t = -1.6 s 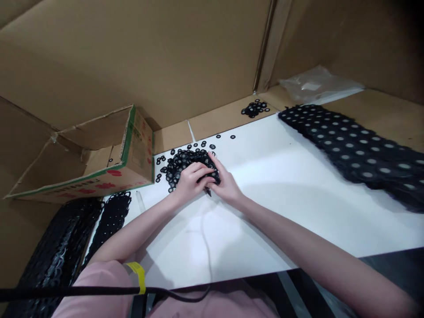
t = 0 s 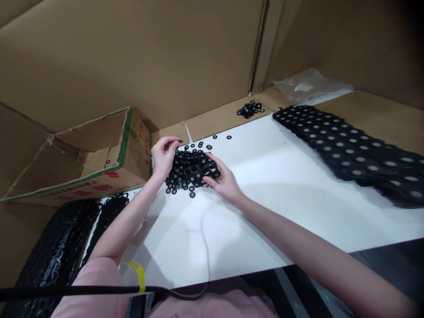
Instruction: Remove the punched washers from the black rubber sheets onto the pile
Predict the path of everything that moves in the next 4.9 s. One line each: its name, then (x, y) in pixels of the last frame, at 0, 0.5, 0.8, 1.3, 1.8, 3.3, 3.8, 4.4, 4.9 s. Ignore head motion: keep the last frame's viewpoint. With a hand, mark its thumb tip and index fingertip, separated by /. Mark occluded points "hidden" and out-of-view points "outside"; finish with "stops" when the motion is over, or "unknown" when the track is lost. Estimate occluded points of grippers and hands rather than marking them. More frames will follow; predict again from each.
left hand: (176, 142)/(178, 142) (181, 155)/(186, 155) (202, 172)/(204, 167) (199, 169)/(202, 176) (200, 174)/(204, 176) (192, 165)/(196, 164) (208, 185)/(208, 180) (205, 179)/(206, 186) (203, 177)/(202, 177)
right hand: (203, 179)/(207, 154) (201, 176)/(211, 152) (202, 175)/(209, 151) (200, 181)/(205, 153) (199, 180)/(205, 154) (201, 178)/(205, 157) (203, 185)/(202, 158) (207, 190)/(200, 159) (200, 185)/(201, 158)

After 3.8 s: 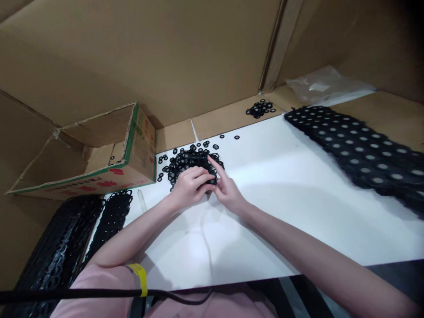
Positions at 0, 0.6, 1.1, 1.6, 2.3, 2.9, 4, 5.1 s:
black rubber lattice sheet: (204, 166) (201, 166) (204, 167) (204, 167) (205, 171) (204, 169) (196, 173) (205, 168)
left hand: (215, 186)/(215, 181) (212, 180)/(213, 186) (210, 178)/(209, 178) (208, 178)/(212, 180) (203, 169)/(207, 171) (209, 180)/(209, 171) (181, 145)/(182, 146) (203, 177)/(211, 173)

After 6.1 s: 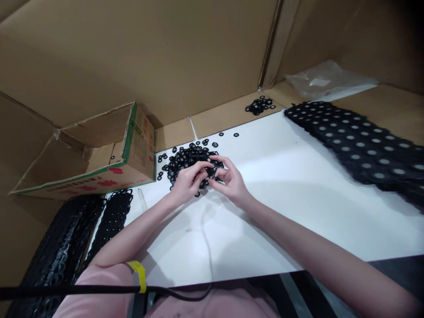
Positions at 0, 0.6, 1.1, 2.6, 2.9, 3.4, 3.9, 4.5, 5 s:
black rubber lattice sheet: (207, 170) (198, 166) (207, 168) (204, 163) (189, 127) (69, 107) (35, 182) (110, 223) (110, 223)
left hand: (206, 174)/(213, 168) (185, 148)/(187, 149) (206, 180)/(209, 173) (196, 162)/(204, 164) (174, 126)/(174, 123) outside outside outside/(88, 284) (117, 204)/(118, 197)
right hand: (208, 181)/(211, 159) (207, 180)/(210, 161) (208, 180)/(210, 161) (209, 177)/(215, 161) (214, 174)/(212, 168) (201, 193)/(193, 188) (196, 195)/(191, 193) stops

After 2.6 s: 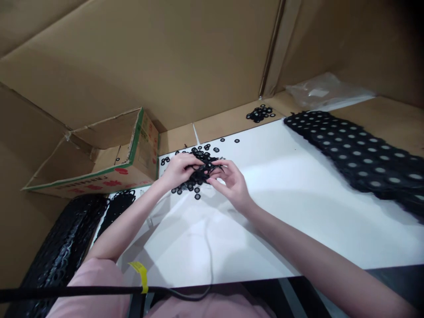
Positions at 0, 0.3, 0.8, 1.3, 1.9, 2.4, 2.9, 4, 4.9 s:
black rubber lattice sheet: (205, 167) (192, 132) (83, 113) (44, 181) (112, 225) stops
black rubber sheet with washers: (353, 151) (353, 151) (353, 151) (353, 151) (353, 151) (353, 151) (353, 151) (392, 160) (381, 176)
white pen-like tool: (147, 208) (147, 208) (147, 208) (147, 208) (147, 208) (147, 208) (147, 208) (147, 208) (164, 206)
left hand: (197, 166)/(205, 168) (177, 131)/(177, 128) (4, 108)/(29, 98) outside outside/(88, 282) (120, 204)/(121, 197) (130, 195)/(131, 191) (158, 213)/(164, 199) (171, 206)/(171, 193)
right hand: (209, 179)/(215, 165) (214, 177)/(212, 172) (201, 196)/(193, 191) (197, 198)/(192, 195) (197, 199)/(193, 195) (198, 198)/(193, 196) (199, 192)/(193, 187) (298, 146)/(308, 132) (338, 129)/(331, 134)

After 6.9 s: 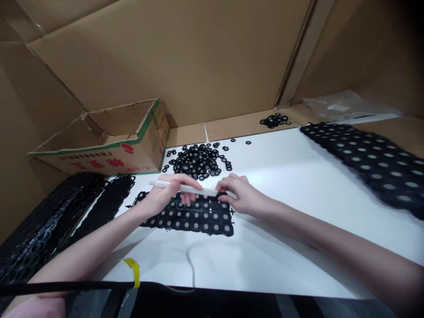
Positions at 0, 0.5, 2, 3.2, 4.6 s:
white pen-like tool: (184, 188) (182, 190) (181, 199) (186, 196) (187, 195)
left hand: (181, 180)/(197, 188) (202, 186)/(202, 187) (204, 193)/(200, 209) (209, 196)/(201, 211) (209, 195)/(200, 209)
right hand: (220, 195)/(217, 196) (218, 189)/(218, 191) (217, 198)/(221, 197) (220, 195)/(217, 194) (233, 193)/(224, 203)

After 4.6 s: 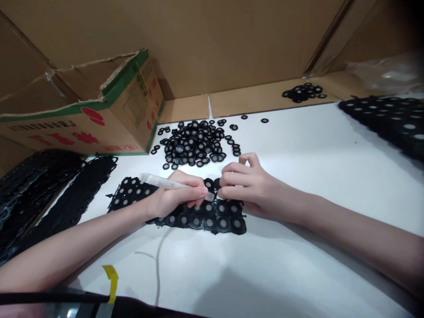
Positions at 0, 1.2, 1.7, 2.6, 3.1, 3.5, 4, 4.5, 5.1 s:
black rubber washer: (220, 193) (307, 83) hidden hidden hidden hidden hidden hidden hidden
black rubber washer: hidden (220, 186) (220, 186) (220, 186) (220, 185) (219, 185) (218, 185) (219, 185) (240, 163)
left hand: (208, 189)/(194, 207) (208, 191)/(195, 208) (204, 185)/(195, 203) (208, 182)/(200, 201) (207, 182)/(198, 201) (209, 187)/(199, 205) (208, 185)/(198, 204) stops
right hand: (240, 187)/(227, 200) (301, 82)/(300, 89) (219, 171)/(215, 171) (223, 183)/(218, 186) (227, 181)/(223, 191) (225, 182)/(221, 191) (228, 181)/(219, 191) (234, 181)/(231, 196) (247, 158)/(259, 165)

